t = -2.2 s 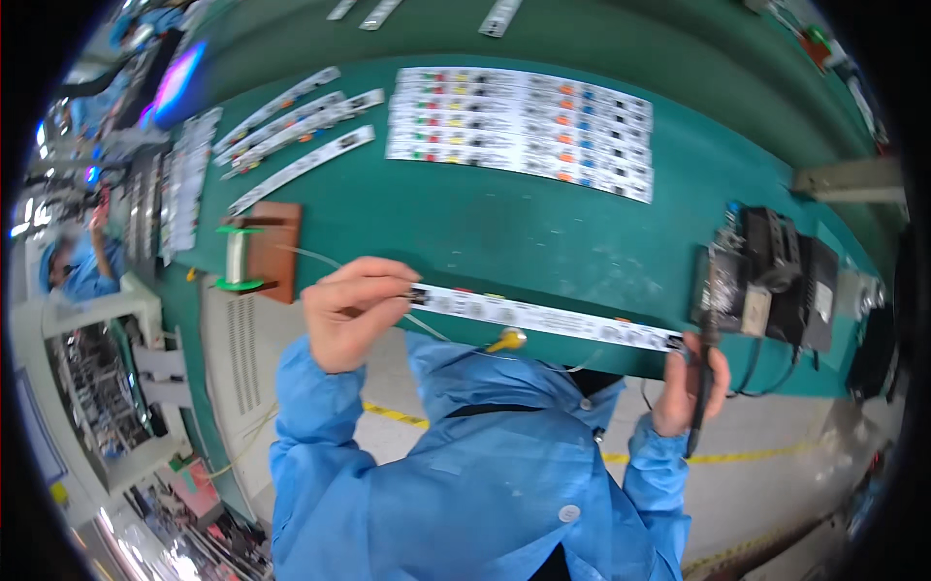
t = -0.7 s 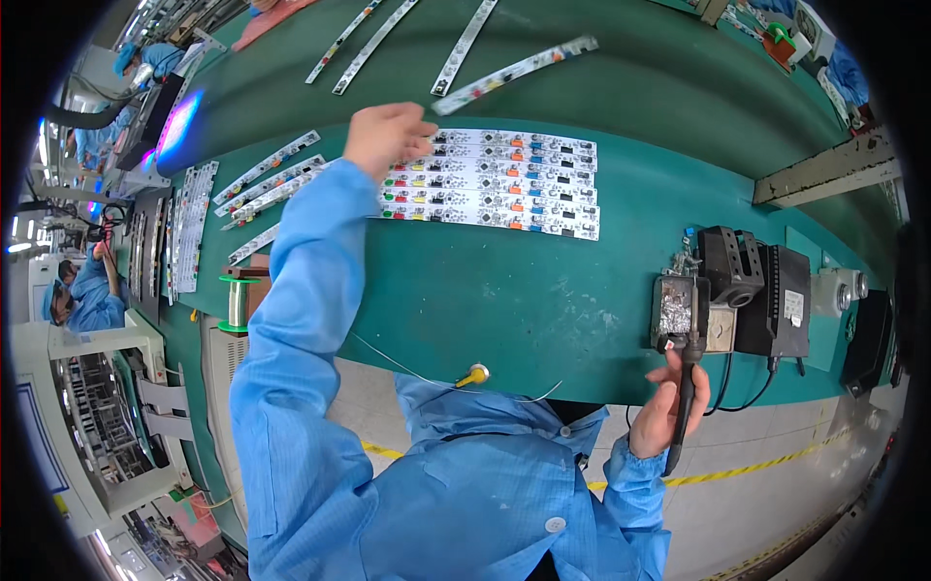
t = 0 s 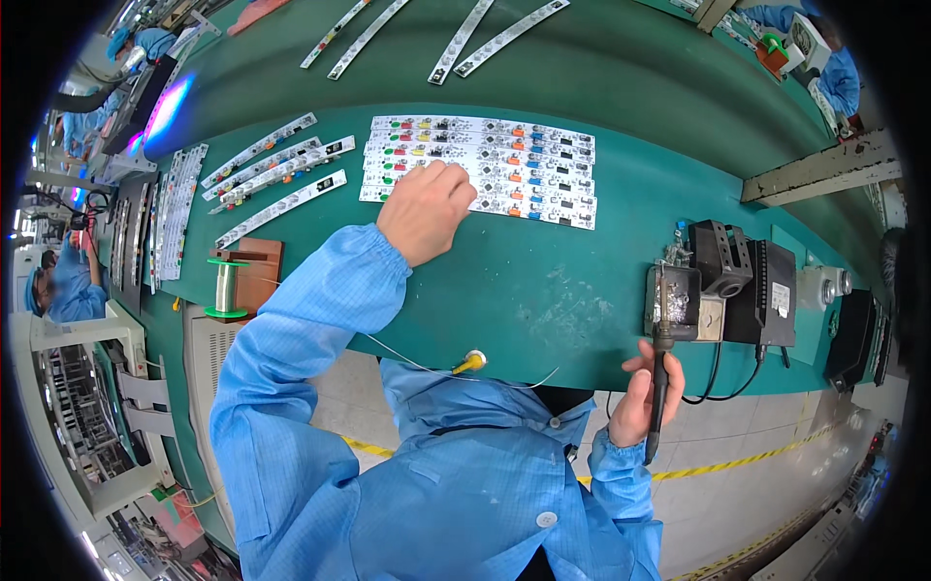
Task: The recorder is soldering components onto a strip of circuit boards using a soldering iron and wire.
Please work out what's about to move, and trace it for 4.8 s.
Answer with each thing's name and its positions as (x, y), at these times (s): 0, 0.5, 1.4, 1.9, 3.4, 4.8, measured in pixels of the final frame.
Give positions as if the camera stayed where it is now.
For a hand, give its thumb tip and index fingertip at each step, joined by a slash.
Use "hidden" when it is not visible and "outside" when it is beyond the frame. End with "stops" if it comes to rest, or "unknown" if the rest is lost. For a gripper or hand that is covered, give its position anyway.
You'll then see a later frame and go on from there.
white circuit board strip: (480, 206) (478, 219) (502, 324) stops
soldering iron: (660, 353) (653, 349) (645, 363) (627, 365) (649, 356) (663, 366)
left hand: (460, 210)/(465, 200) (452, 235)/(460, 218) (516, 398)/(526, 383) (556, 415)/(561, 408) (557, 364)/(549, 370) (561, 365)/(553, 368)
right hand: (640, 376)/(667, 351) (632, 374)/(658, 349) (619, 388)/(649, 362) (603, 400)/(627, 372) (653, 353)/(647, 347) (649, 385)/(666, 360)

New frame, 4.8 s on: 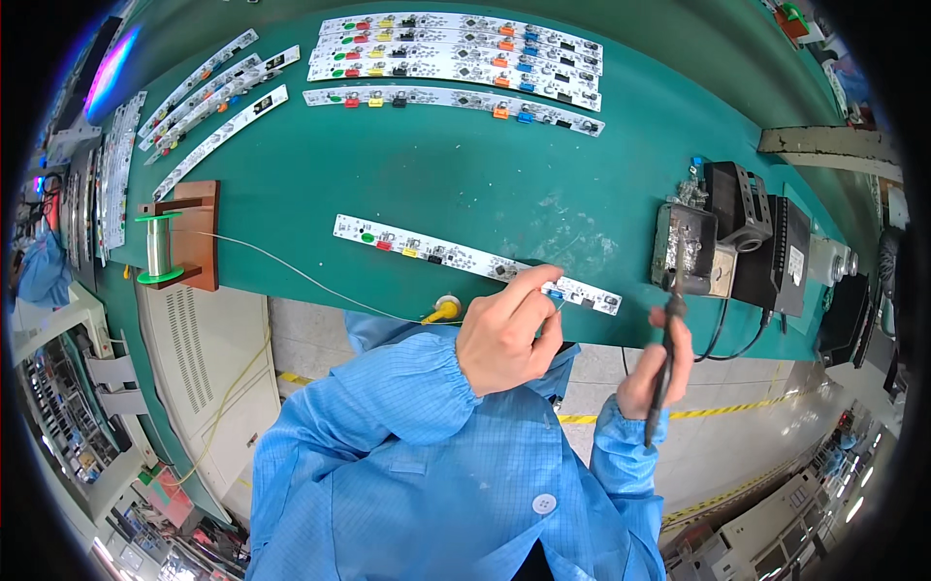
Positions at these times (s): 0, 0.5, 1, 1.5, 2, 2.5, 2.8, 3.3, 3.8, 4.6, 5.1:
white circuit board strip: (480, 263) (483, 273) (475, 262) (481, 268) (486, 294) (485, 291) (490, 298) (488, 300) (487, 301) (530, 269) (530, 270)
soldering iron: (672, 322) (640, 301) (684, 321) (646, 304) (671, 304) (684, 330) (679, 335) (675, 321) (676, 317) (593, 279) (594, 279)
solder wire: (371, 309) (365, 306) (363, 293) (368, 329) stops
left hand: (553, 314)/(544, 318) (541, 327)/(538, 327) (554, 325)/(532, 332) (343, 251)/(344, 223) (332, 271)/(335, 269) (306, 258)/(315, 232) (302, 273)/(306, 250) (321, 309)/(321, 284) (324, 317)/(322, 293) (446, 266)/(454, 233) (468, 257)/(468, 243)
right hand: (655, 343)/(675, 316) (600, 316)/(638, 298) (658, 342)/(683, 320) (618, 319)/(641, 295) (645, 325)/(677, 298) (632, 353)/(692, 336) (626, 356)/(683, 352) (641, 339)/(681, 326) (644, 336)/(681, 320) (570, 293)/(584, 275) (570, 292)/(583, 280)

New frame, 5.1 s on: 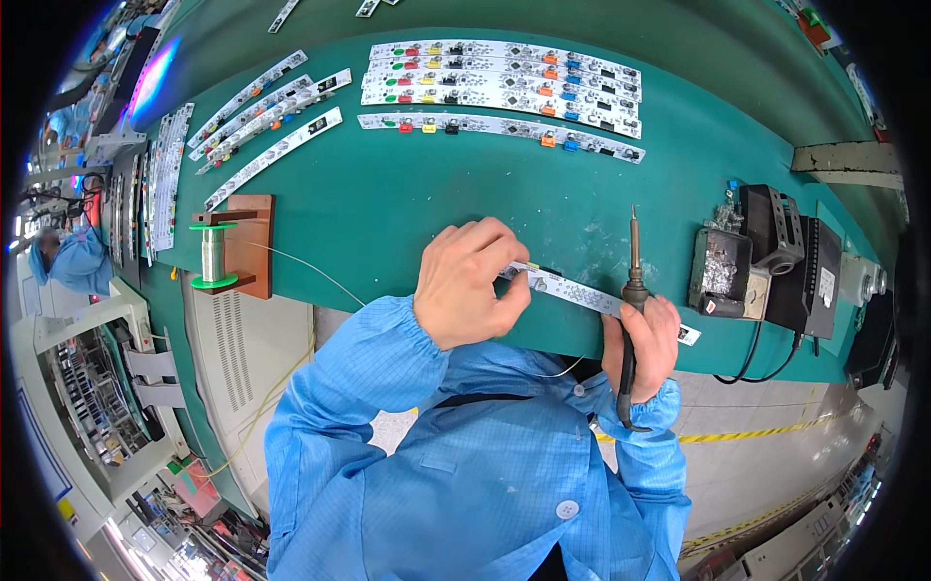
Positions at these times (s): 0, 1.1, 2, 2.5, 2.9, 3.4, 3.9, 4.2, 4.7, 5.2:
white circuit board strip: (575, 292) (573, 292) outside stops
white circuit board strip: (503, 128) (503, 128) (503, 132) (522, 290) (509, 272) (516, 285) stops
soldering iron: (634, 302) (636, 303) (689, 349) (651, 303) (655, 304) (671, 337) (728, 339) stops
solder wire: (354, 296) (354, 296) (354, 296) (354, 296) (389, 322) (419, 311) (302, 252) stops
left hand: (517, 278)/(518, 265) (524, 273)/(528, 263) (497, 131)/(497, 127) (515, 287)/(517, 282) (544, 377)/(548, 364) (589, 381)/(600, 372) (701, 193)/(711, 195) (697, 204)/(706, 203) (700, 204)/(701, 198) (705, 199)/(705, 200)
right hand: (612, 314)/(624, 303) (612, 316)/(627, 307) (647, 354)/(691, 353) (633, 315)/(651, 295) (636, 314)/(654, 294) (634, 359)/(673, 340) (689, 346)/(731, 342) stops

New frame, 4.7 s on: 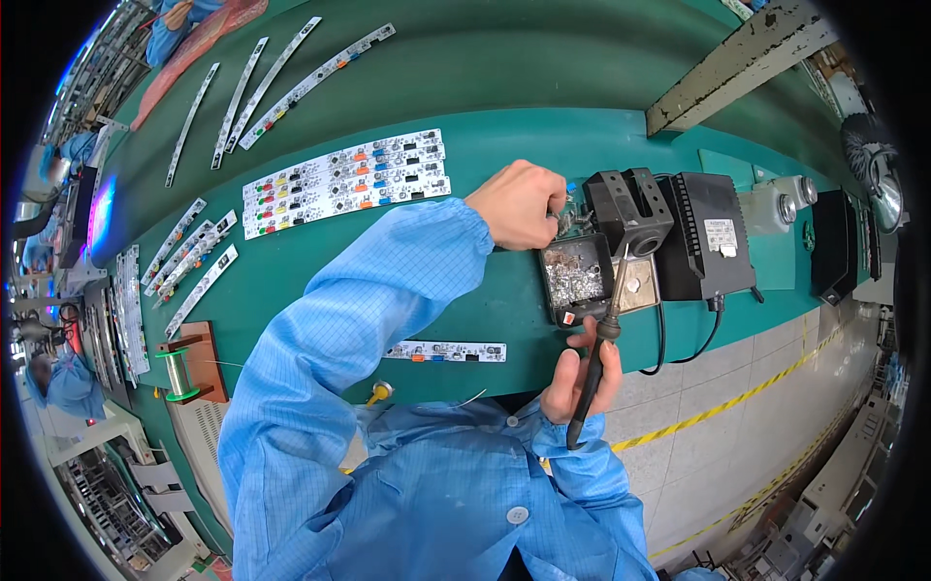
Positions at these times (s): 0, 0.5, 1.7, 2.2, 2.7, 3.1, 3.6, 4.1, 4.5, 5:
white circuit board strip: (415, 350) (415, 350) (398, 342) (436, 353) (461, 356) (460, 358) (472, 357) (365, 361) (374, 344) (388, 345)
soldering iron: (605, 337) (604, 337) (536, 343) (527, 347) (525, 353) (526, 354) (527, 353) (523, 347) (518, 338) (540, 343)
solder wire: (228, 363) (228, 363) (228, 363) (228, 363) (228, 363) (228, 363) (228, 363) (228, 363) (228, 363) (316, 396)
left hand: (546, 220)/(549, 212) (548, 213)/(551, 214) (435, 280)/(453, 269) (418, 354)/(432, 351) (445, 353)/(461, 353) (447, 356)/(461, 355) (446, 358)/(459, 358) (447, 364)/(458, 356) (447, 345)/(463, 342) (459, 413)/(463, 404)
right hand: (567, 357)/(606, 339) (566, 357)/(606, 339) (512, 366)/(529, 343) (509, 356)/(512, 350) (508, 361)/(510, 360) (508, 363)/(508, 361) (509, 362)/(511, 360) (508, 359)/(512, 353) (505, 353)/(510, 329) (515, 370)/(533, 343)

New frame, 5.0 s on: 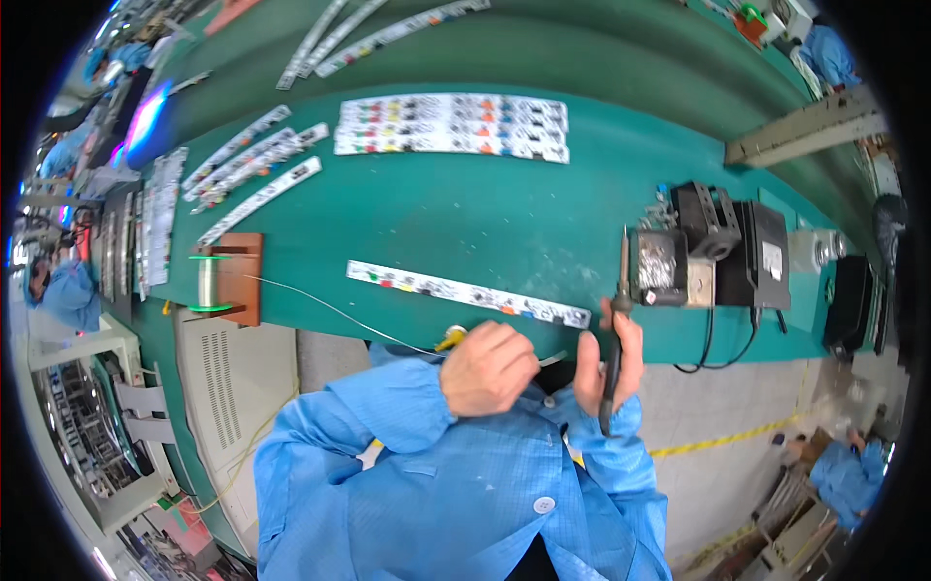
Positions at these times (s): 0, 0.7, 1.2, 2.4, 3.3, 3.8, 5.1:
soldering iron: (620, 317) (670, 318) (631, 321) (628, 323) (665, 346) (633, 342) (622, 333)
left hand: (522, 375)/(533, 365) (524, 355)/(521, 354) (525, 340)/(518, 347) (530, 342)/(520, 349) (525, 343)/(521, 346) (527, 343)/(518, 350) (531, 337)/(526, 338)
right hand: (589, 340)/(616, 314) (638, 345)/(675, 312) (638, 353)/(639, 311) (636, 323)/(624, 315) (674, 361)/(667, 342) (632, 366)/(634, 340) (632, 340)/(621, 328)

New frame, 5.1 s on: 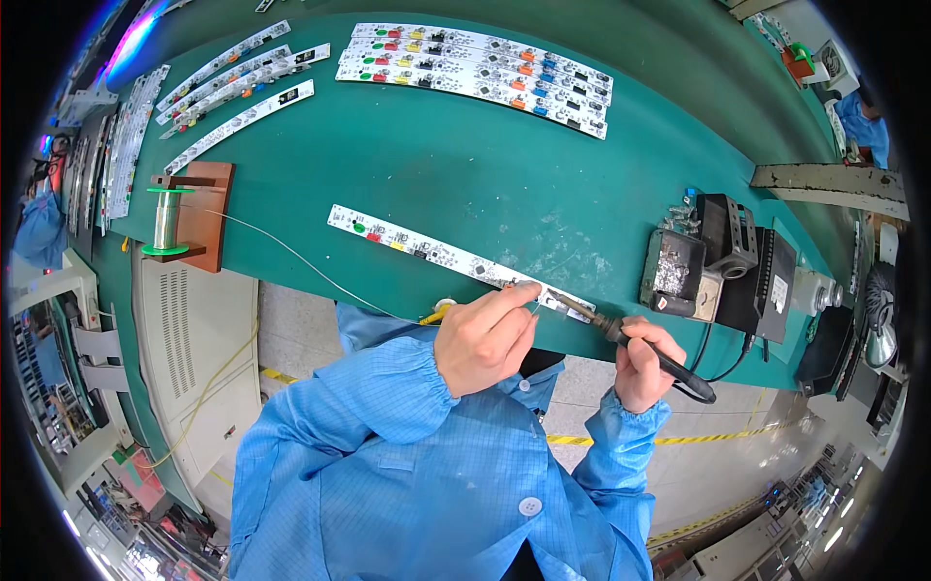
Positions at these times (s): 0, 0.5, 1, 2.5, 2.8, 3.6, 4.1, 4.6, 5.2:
white circuit board strip: (463, 261) (463, 261) (463, 261) (463, 261) (463, 261) (470, 281) (462, 269) (472, 255) (462, 265)
soldering iron: (626, 334) (665, 374) hidden (644, 324) (634, 332) (617, 311) (615, 308) (617, 301) (631, 298)
solder wire: (356, 296) (337, 276) (346, 250) (346, 274) (346, 289) (350, 289) (330, 277) (324, 270) (338, 263)
left hand: (529, 322)/(524, 323) (522, 347)/(524, 333) (542, 314)/(543, 303) (538, 317)/(533, 315) (527, 323)/(520, 328) (518, 339)/(510, 339) (521, 333)/(516, 336) (532, 323)/(523, 324) (533, 316)/(537, 307)
right hand: (635, 343)/(626, 329) (649, 389)/(676, 361) (655, 351)/(662, 337) (633, 325)/(650, 299) (622, 334)/(637, 307) (578, 319)/(610, 309) (589, 313)/(610, 301) (600, 309)/(613, 289) (602, 304)/(623, 290)

